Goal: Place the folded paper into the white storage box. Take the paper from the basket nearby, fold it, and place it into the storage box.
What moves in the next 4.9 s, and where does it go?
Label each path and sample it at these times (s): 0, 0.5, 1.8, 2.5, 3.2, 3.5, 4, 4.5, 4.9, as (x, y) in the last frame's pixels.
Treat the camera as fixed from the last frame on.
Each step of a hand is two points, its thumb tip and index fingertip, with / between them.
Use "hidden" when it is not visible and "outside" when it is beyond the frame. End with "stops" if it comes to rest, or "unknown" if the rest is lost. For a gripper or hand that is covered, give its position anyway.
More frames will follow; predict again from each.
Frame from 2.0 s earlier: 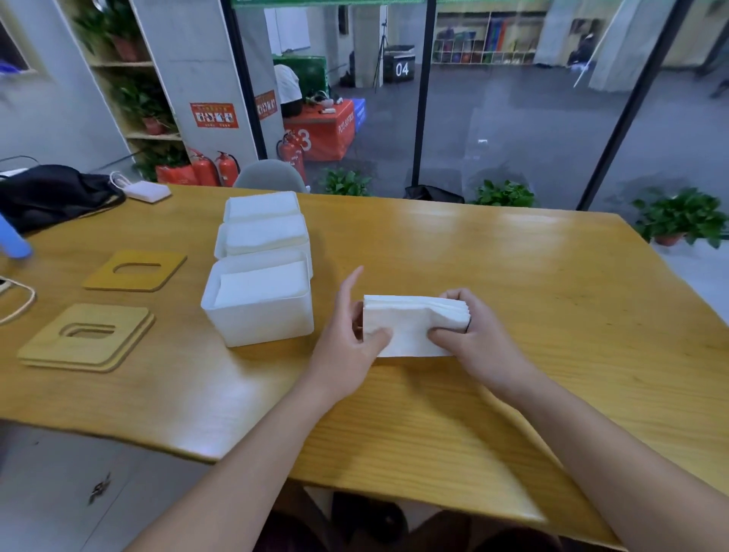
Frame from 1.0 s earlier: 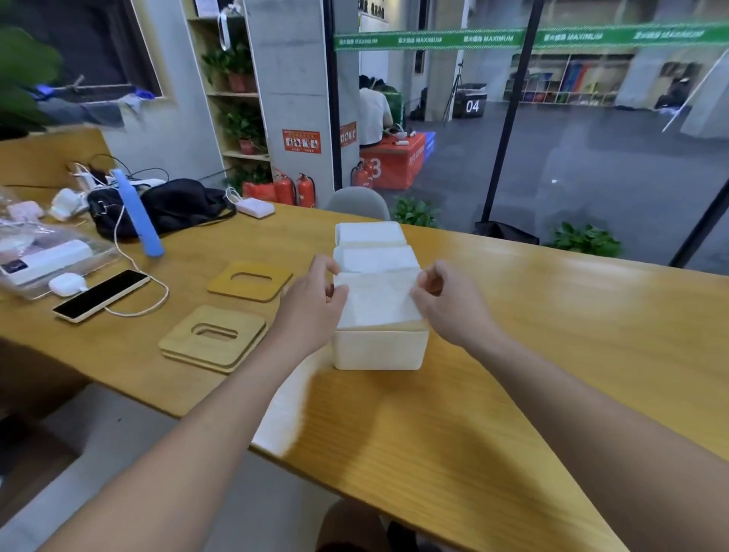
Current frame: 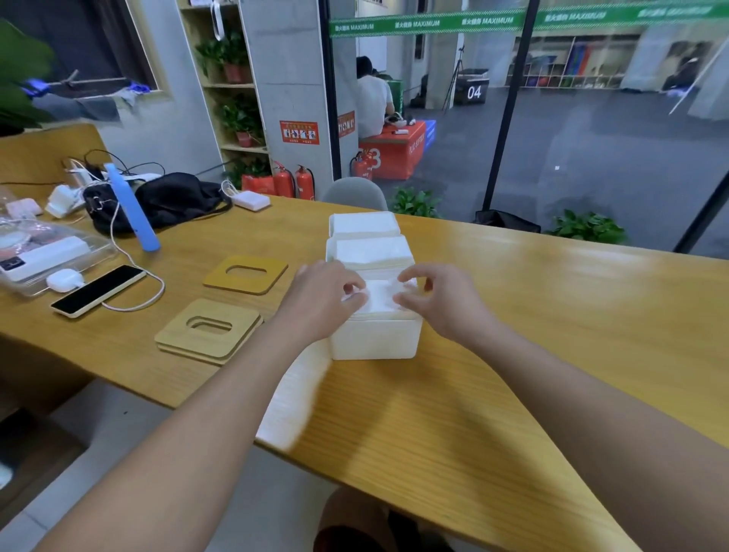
left hand: (365, 286)/(366, 290) (517, 355)/(516, 347) (572, 307)/(547, 295) outside outside outside outside outside outside
right hand: (396, 293)/(402, 279) (523, 364)/(526, 346) (604, 330)/(612, 323) outside outside outside outside outside outside

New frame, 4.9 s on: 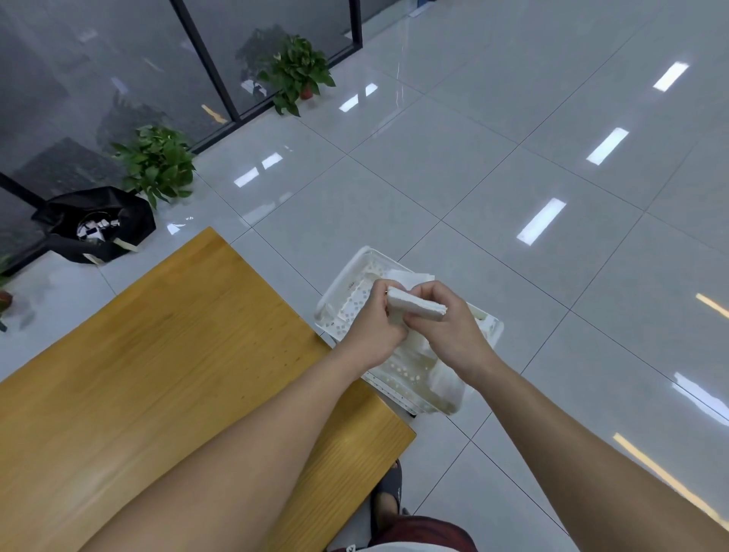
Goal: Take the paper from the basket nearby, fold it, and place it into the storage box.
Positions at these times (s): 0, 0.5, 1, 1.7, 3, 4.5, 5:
white folded paper tissue: (415, 304) (391, 306) (250, 354) outside outside hidden hidden
left hand: (398, 329)/(402, 294) (380, 304)/(380, 300) (256, 353)/(228, 318) outside outside (280, 378)/(287, 395) (387, 320)/(376, 300)
right hand: (408, 317)/(408, 302) (414, 288)/(416, 288) (302, 331)/(305, 287) outside outside (310, 383)/(309, 368) (424, 332)/(431, 314)

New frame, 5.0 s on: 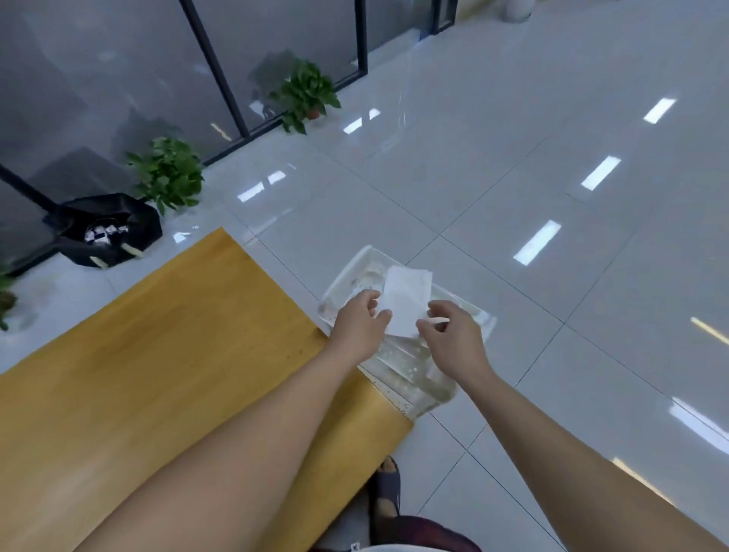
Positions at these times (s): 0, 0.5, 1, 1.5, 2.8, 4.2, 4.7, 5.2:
white folded paper tissue: (407, 299) (405, 296) (406, 298) (400, 288) (294, 338) outside outside outside
left hand: (388, 308)/(378, 292) (389, 306)/(382, 286) (386, 309)/(389, 297) (394, 298)/(395, 283) (260, 350)/(240, 334) outside outside outside
right hand: (422, 320)/(428, 305) (408, 309)/(418, 315) (411, 310)/(406, 304) (414, 302)/(402, 288) (308, 331)/(316, 304) outside outside outside

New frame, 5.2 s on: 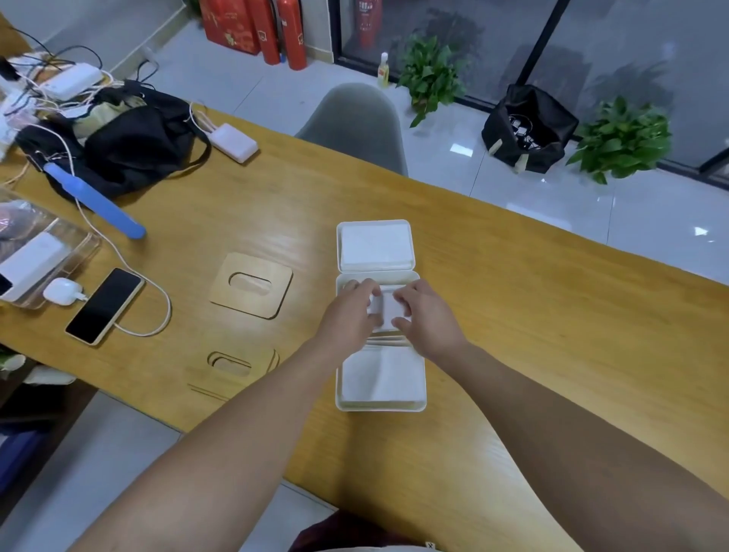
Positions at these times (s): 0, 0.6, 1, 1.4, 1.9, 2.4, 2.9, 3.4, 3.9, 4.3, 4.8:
left hand: (377, 315)/(378, 297) (451, 319)/(457, 311) outside outside outside outside outside outside outside outside outside
right hand: (399, 321)/(399, 305) (484, 329)/(484, 311) outside outside outside outside outside outside outside outside outside

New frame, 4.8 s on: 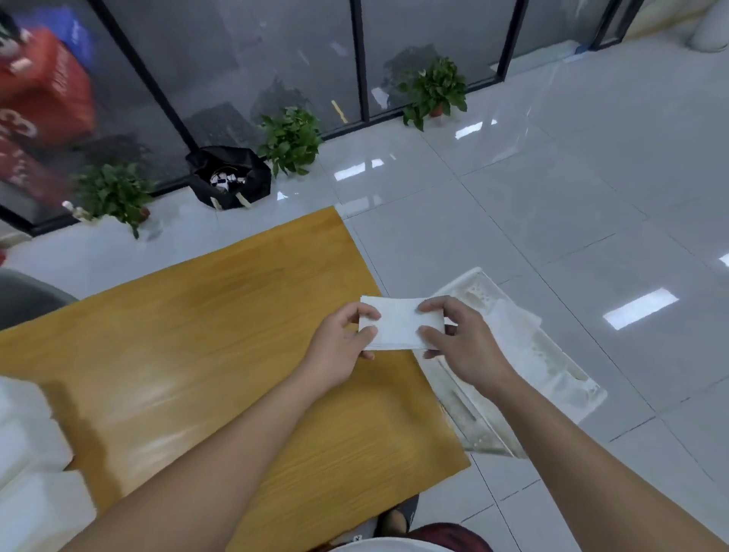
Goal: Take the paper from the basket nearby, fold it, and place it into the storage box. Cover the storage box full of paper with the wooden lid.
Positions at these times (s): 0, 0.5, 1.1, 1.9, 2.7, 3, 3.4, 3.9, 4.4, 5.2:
white folded paper tissue: (401, 323) (113, 387) outside outside outside outside stops
left hand: (376, 327)/(382, 320) (68, 414)/(67, 396) outside outside outside outside outside outside outside outside
right hand: (428, 329)/(425, 314) (128, 387)/(114, 368) outside outside outside outside outside outside outside outside

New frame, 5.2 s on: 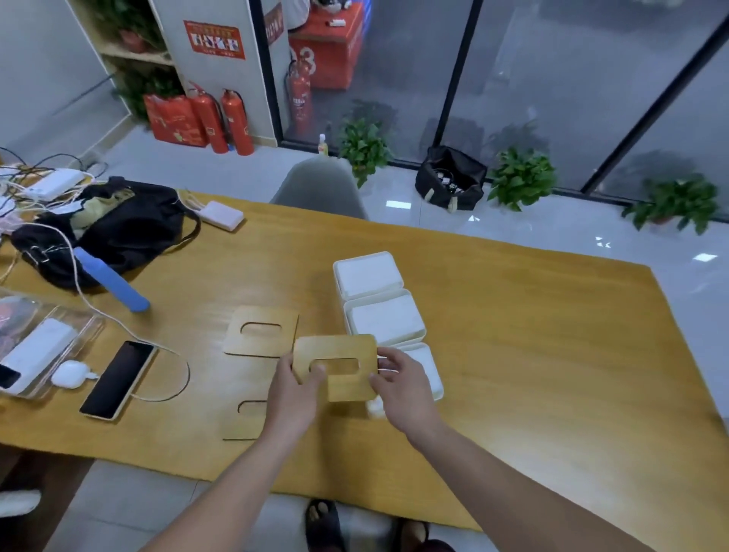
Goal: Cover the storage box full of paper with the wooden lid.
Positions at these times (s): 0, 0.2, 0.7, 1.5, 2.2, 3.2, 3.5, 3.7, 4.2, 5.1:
slotted wooden lid: (335, 366) (386, 355) (429, 355) (405, 373) stops
left hand: (322, 360)/(311, 358) (369, 352)/(361, 360) (381, 354)/(384, 346) (367, 367)/(381, 357) (366, 359)/(370, 353) (361, 353)/(373, 360) (362, 352)/(375, 358) (361, 351)/(378, 357) (364, 353)/(383, 367) (375, 348)/(381, 353)
right hand: (377, 376)/(374, 353) (424, 361)/(425, 338) (463, 361)/(464, 339) (438, 371)/(439, 350) (428, 367)/(434, 350) (435, 344)/(419, 352) (431, 342)/(421, 356) (433, 343)/(421, 341) (430, 344)/(422, 353) (424, 347)/(416, 345)

